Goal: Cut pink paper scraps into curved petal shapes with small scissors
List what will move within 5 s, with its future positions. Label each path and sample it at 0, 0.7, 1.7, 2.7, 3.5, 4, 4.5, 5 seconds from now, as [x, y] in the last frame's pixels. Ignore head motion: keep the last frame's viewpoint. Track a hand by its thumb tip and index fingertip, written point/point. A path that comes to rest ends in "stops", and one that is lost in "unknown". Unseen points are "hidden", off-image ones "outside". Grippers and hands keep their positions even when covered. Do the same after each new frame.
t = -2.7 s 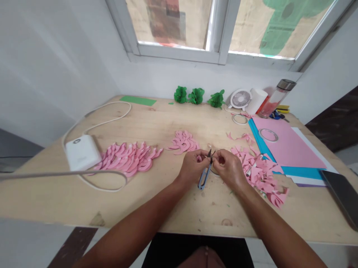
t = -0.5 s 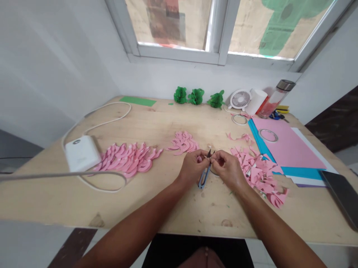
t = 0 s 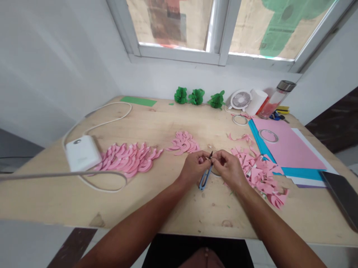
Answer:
small blue-handled snips: [207, 171] [206, 173] [207, 176] [206, 179] stops
left hand: [212, 162]/[214, 159] [211, 163]/[215, 161] [212, 165]/[212, 170] [212, 167]/[208, 175] [214, 168]/[210, 174] [213, 167]/[209, 173] [214, 166]/[212, 171] [211, 162]/[215, 165]
right hand: [213, 161]/[213, 163] [213, 161]/[212, 163] [212, 162]/[211, 163] [212, 163]/[210, 164] [212, 162]/[211, 164] [212, 162]/[211, 164] [213, 160]/[213, 162] [216, 154]/[218, 156]

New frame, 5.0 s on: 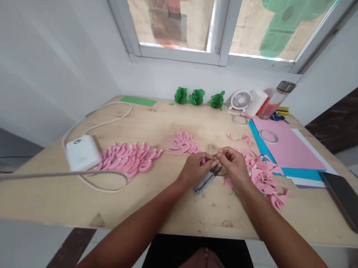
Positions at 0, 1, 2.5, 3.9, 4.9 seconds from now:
left hand: [211, 163]/[215, 165] [211, 159]/[212, 157] [213, 159]/[210, 160] stops

